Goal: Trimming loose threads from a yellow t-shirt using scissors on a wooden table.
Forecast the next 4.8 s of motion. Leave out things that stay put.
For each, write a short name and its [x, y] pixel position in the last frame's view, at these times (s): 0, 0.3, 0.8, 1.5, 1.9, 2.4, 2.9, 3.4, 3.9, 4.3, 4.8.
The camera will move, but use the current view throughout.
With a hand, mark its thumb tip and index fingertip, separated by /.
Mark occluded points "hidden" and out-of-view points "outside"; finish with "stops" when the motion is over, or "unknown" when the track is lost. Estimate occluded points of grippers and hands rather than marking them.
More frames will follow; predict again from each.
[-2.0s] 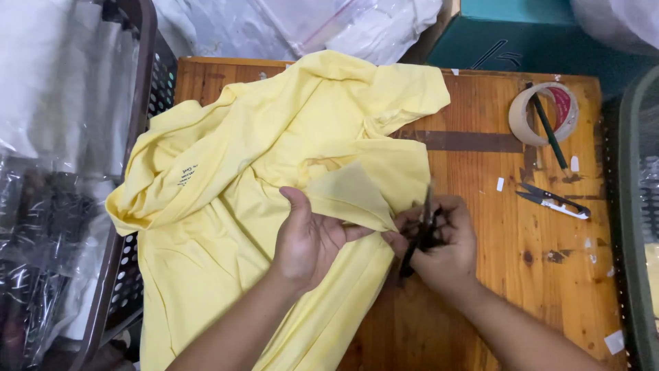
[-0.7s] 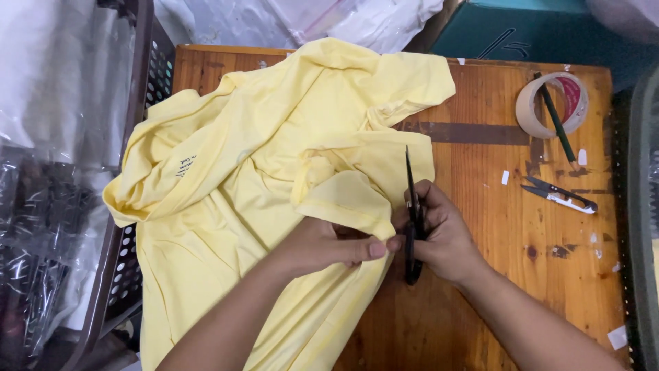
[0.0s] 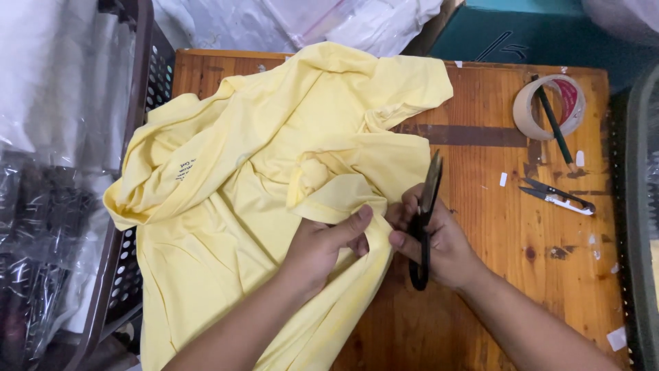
yellow t-shirt: [273, 188] [279, 193] [285, 189] [277, 181] [275, 180] [279, 194] [307, 183] [313, 174] [315, 182] [323, 184] [321, 185]
large black-handled scissors: [423, 218] [460, 178] [448, 188] [438, 214] [434, 224] [422, 244] [515, 162] [479, 250] [465, 255] [459, 258] [451, 255]
left hand: [369, 207]/[373, 206] [389, 219]/[400, 217] [410, 234]/[398, 200] [365, 210]/[357, 206] [361, 199]/[364, 190] [352, 184]/[355, 169] [375, 201]/[381, 174] [407, 242]/[409, 230] [415, 259]/[407, 245] [411, 258]/[407, 247] [400, 251]/[396, 230]
right hand: [389, 235]/[406, 212] [421, 204]/[434, 186] [406, 212]/[428, 192] [408, 237]/[418, 196] [411, 251]/[425, 196] [366, 272]/[409, 233] [478, 215]/[508, 151] [448, 274]/[473, 229] [443, 274]/[459, 232] [439, 270]/[456, 264] [432, 265]/[449, 232]

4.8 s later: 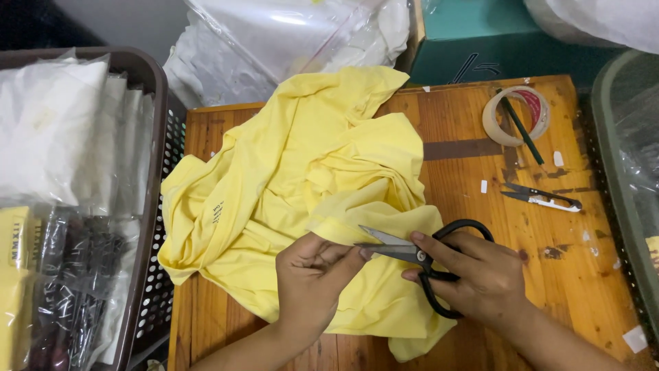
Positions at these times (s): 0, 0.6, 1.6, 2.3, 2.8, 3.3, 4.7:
left hand: [366, 252]/[362, 234] [375, 255]/[360, 249] [373, 252]/[359, 246] [375, 253]/[359, 251] [371, 252]/[363, 238] [357, 243]/[361, 230] [368, 247]/[366, 250]

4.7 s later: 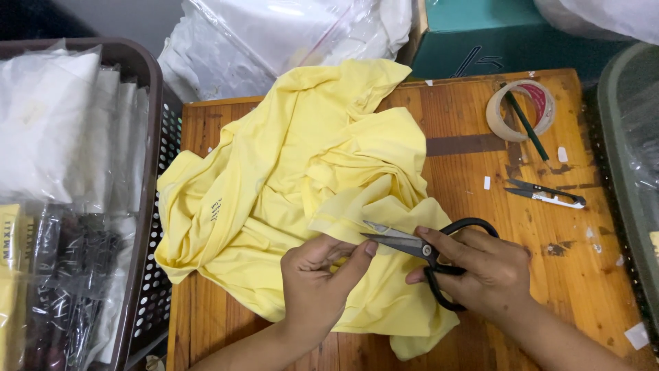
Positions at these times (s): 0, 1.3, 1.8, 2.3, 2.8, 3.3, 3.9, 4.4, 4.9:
left hand: [371, 247]/[369, 249] [377, 250]/[370, 257] [373, 247]/[365, 258] [355, 242]/[362, 239] [367, 246]/[369, 241] [365, 243]/[369, 235] [361, 240]/[344, 273] [367, 245]/[365, 250] [367, 243]/[365, 247]
right hand: [406, 272]/[422, 232] [407, 272]/[421, 232] [414, 259]/[420, 234] [404, 272]/[421, 233] [404, 268]/[422, 234] [409, 266]/[422, 232] [400, 270]/[418, 233] [398, 280]/[418, 234] [410, 262]/[420, 234]

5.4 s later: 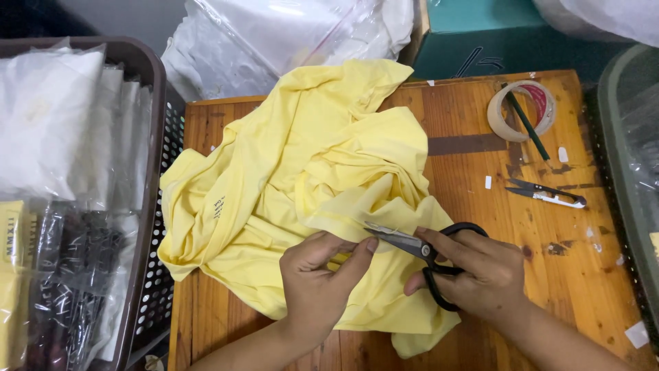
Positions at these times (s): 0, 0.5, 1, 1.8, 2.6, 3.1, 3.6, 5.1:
left hand: [373, 243]/[373, 243] [374, 242]/[374, 242] [358, 236]/[359, 257] [369, 239]/[364, 260] [368, 237]/[367, 255] [372, 239]/[360, 260] [370, 237]/[366, 251] [369, 236]/[339, 278]
right hand: [397, 282]/[422, 234] [403, 270]/[420, 236] [404, 270]/[424, 235] [404, 270]/[424, 230] [411, 257]/[423, 233] [404, 273]/[425, 233] [418, 253]/[424, 235] [447, 257]/[421, 240]

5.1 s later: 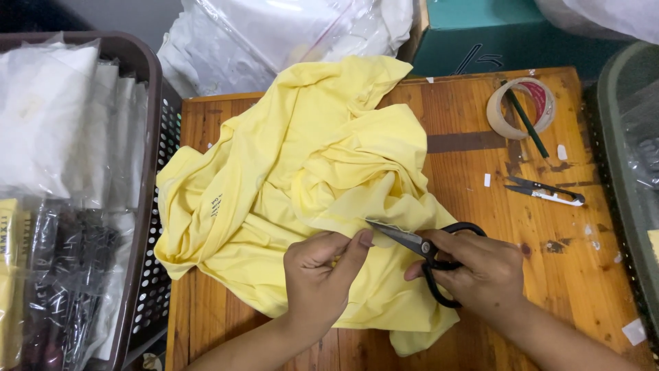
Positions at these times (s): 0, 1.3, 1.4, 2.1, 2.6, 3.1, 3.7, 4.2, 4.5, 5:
left hand: [368, 235]/[337, 277] [368, 235]/[344, 272] [368, 235]/[349, 271] [368, 233]/[353, 268] [371, 234]/[352, 267] [368, 230]/[357, 256] [366, 230]/[360, 249] [368, 230]/[357, 254] [366, 229]/[356, 255] [357, 222]/[329, 262]
right hand: [446, 255]/[420, 239] [409, 251]/[423, 240] [422, 247]/[421, 242] [397, 284]/[423, 239] [402, 268]/[424, 241] [402, 279]/[426, 234] [399, 276]/[423, 235] [406, 269]/[427, 239] [409, 268]/[426, 244] [403, 275]/[428, 236]

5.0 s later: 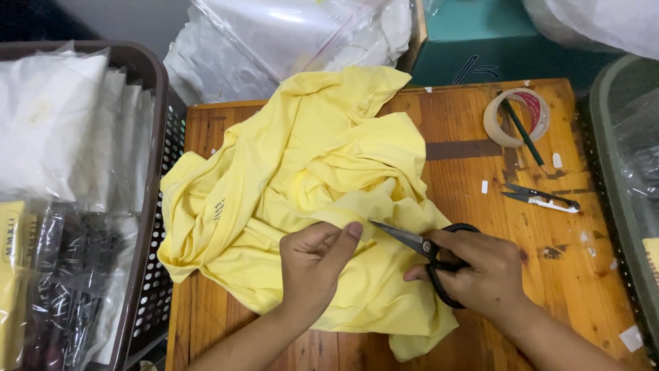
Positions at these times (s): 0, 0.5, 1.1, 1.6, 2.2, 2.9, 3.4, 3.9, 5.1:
left hand: [358, 226]/[330, 264] [363, 228]/[355, 259] [369, 235]/[360, 259] [371, 234]/[352, 267] [371, 234]/[370, 252] [373, 236]/[352, 269] [371, 235]/[358, 263] [371, 236]/[363, 255] [377, 250]/[372, 240]
right hand: [403, 279]/[427, 240] [399, 279]/[426, 240] [406, 268]/[427, 240] [406, 264]/[429, 242] [398, 281]/[427, 242] [403, 269]/[427, 243] [406, 262]/[426, 246] [398, 288]/[427, 242] [403, 271]/[429, 247]

